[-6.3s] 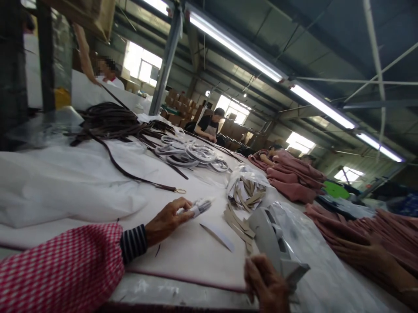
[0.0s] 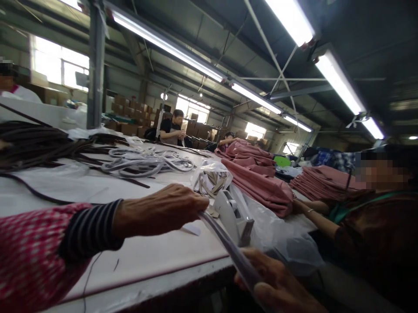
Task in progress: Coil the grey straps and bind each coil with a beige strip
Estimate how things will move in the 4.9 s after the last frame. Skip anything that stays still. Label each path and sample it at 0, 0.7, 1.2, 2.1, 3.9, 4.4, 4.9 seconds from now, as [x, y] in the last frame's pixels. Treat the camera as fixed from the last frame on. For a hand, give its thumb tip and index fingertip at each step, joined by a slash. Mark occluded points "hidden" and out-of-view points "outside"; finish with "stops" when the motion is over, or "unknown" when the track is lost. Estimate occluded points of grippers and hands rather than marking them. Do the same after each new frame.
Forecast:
grey sleeved strap with buckle: [225, 242] [194, 248] [194, 236] [190, 241] [167, 231] [165, 222] [151, 282]
left hand: [198, 210]/[194, 218] [185, 233]/[172, 238] [172, 210]/[170, 223] [177, 240]/[169, 254] [164, 227]/[170, 251] [170, 220]/[167, 232] [148, 308]/outside
right hand: [258, 285]/[243, 266] [211, 250]/[214, 282] [209, 239]/[217, 266] unknown

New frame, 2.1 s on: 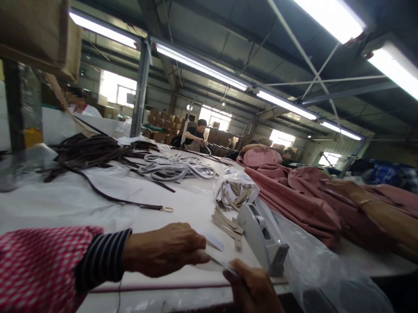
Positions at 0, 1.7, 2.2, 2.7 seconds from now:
grey sleeved strap with buckle: [219, 259] [197, 244] [191, 232] [178, 297]
left hand: [206, 256]/[197, 270] [198, 241]/[202, 269] [197, 230]/[193, 243] outside

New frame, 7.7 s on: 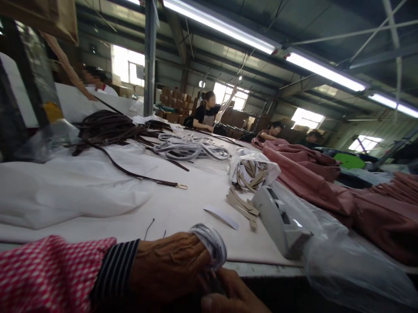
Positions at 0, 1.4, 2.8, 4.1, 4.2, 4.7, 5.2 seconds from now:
grey sleeved strap with buckle: [210, 245] [205, 236] [207, 243] [197, 223] [198, 224] [195, 220] [199, 213]
left hand: [196, 282]/[208, 272] [205, 258]/[196, 241] [206, 257]/[198, 240] [195, 239]/[197, 234] [193, 240]/[194, 235] [191, 234]/[202, 222] [193, 231]/[197, 224]

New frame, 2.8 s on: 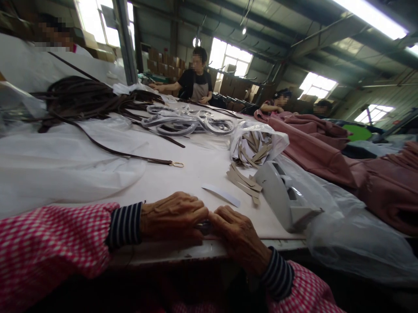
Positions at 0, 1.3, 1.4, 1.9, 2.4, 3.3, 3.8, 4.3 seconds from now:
grey sleeved strap with buckle: [205, 224] [193, 204] [194, 206] [191, 201] [196, 193] [186, 174] [188, 174] [195, 180]
beige binding strip: [221, 194] [221, 194] [221, 194] [221, 194] [218, 188] [213, 181] [200, 181] [213, 187]
left hand: [205, 239]/[195, 222] [191, 222]/[193, 217] [189, 224]/[190, 218] [187, 216]/[199, 203] [190, 212]/[194, 205] [184, 162]/[187, 169] [187, 165]/[189, 169] [194, 173]/[193, 178]
right hand: [216, 229]/[203, 215] [204, 224]/[195, 212] [212, 222]/[199, 207] [191, 209]/[193, 207] [201, 207]/[201, 209] [224, 187]/[226, 196] [209, 190]/[215, 199] [207, 193]/[211, 200]

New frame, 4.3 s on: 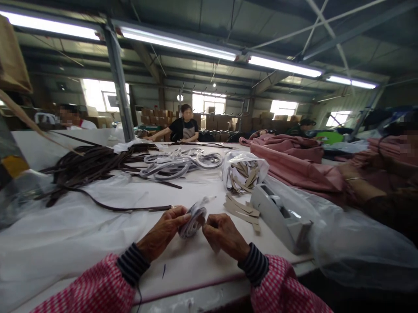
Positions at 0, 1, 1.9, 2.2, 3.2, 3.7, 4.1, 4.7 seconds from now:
grey sleeved strap with buckle: [194, 220] [220, 226] [212, 239] [210, 233] stops
beige binding strip: [204, 224] [217, 234] [214, 236] [214, 235] [215, 243] stops
left hand: [192, 214]/[192, 219] [219, 236]/[213, 240] [213, 239]/[213, 231] [217, 247]/[215, 247] [216, 248]/[210, 245] [216, 245]/[214, 246] [215, 247]/[210, 247] [213, 245]/[209, 245]
right hand: [207, 231]/[211, 237] [228, 248]/[220, 252] [216, 245]/[216, 242] [216, 242]/[216, 243] [222, 260]/[214, 244] [263, 258]/[254, 251] [309, 249]/[310, 257] [304, 216]/[305, 223]

